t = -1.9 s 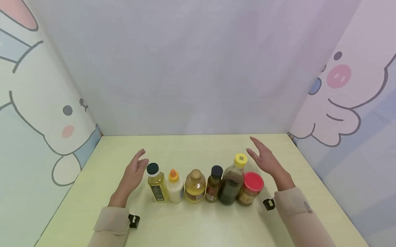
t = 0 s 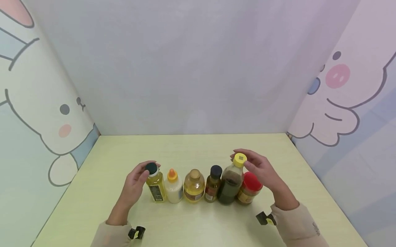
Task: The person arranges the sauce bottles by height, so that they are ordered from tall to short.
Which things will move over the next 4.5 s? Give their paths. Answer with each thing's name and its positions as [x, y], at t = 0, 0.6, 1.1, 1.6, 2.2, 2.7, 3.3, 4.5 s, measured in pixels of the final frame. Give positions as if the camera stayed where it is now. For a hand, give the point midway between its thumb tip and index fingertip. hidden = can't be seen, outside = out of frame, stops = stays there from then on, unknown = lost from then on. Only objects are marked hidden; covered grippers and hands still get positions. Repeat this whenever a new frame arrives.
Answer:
tall dark sauce bottle with yellow cap: [231, 181] [231, 182] [231, 181] [231, 176] [230, 167] [225, 157] [217, 149] [194, 140]
right hand: [240, 158] [237, 162] [237, 161] [237, 152] [233, 141] [228, 131] [218, 121] [189, 107]

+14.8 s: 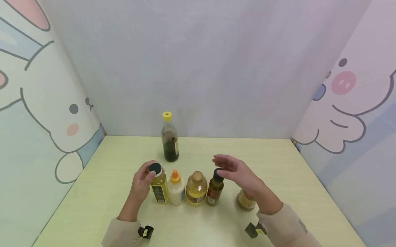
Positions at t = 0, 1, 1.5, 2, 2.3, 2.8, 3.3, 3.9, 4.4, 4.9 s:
square olive oil bottle with dark green cap: [159, 185] [160, 186] [159, 186] [160, 186] [158, 183] [161, 175] [167, 169] [172, 162] [176, 159] [179, 156]
left hand: [155, 169] [155, 170] [155, 170] [156, 169] [155, 166] [157, 159] [164, 151] [170, 144] [176, 141] [179, 138]
right hand: [216, 166] [217, 177] stops

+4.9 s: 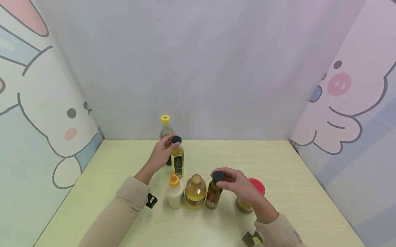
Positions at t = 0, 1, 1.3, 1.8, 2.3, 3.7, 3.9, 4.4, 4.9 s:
square olive oil bottle with dark green cap: [178, 159] [183, 153] [184, 152] [183, 149] stops
left hand: [177, 140] [184, 133] [185, 132] [184, 129] [184, 128] [183, 127] [182, 128] [181, 132] [180, 137]

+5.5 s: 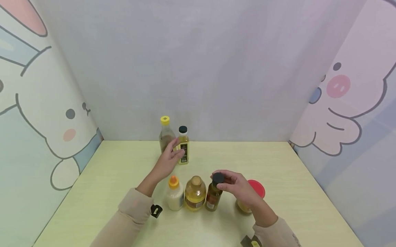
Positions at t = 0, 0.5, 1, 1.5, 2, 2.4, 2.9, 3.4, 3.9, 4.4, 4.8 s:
small brown sauce bottle with black cap: [214, 193] [214, 193] [215, 193] [214, 194] [215, 193] [214, 193] [214, 194] [214, 194] [215, 192] [216, 190] [215, 185]
left hand: [180, 145] [179, 151] [175, 160] [175, 171] [175, 178] [176, 180] [177, 182] stops
right hand: [215, 182] [215, 182] [215, 183] [215, 182] [215, 182] [215, 182] [215, 182] [215, 182] [216, 180] [217, 175] [217, 168]

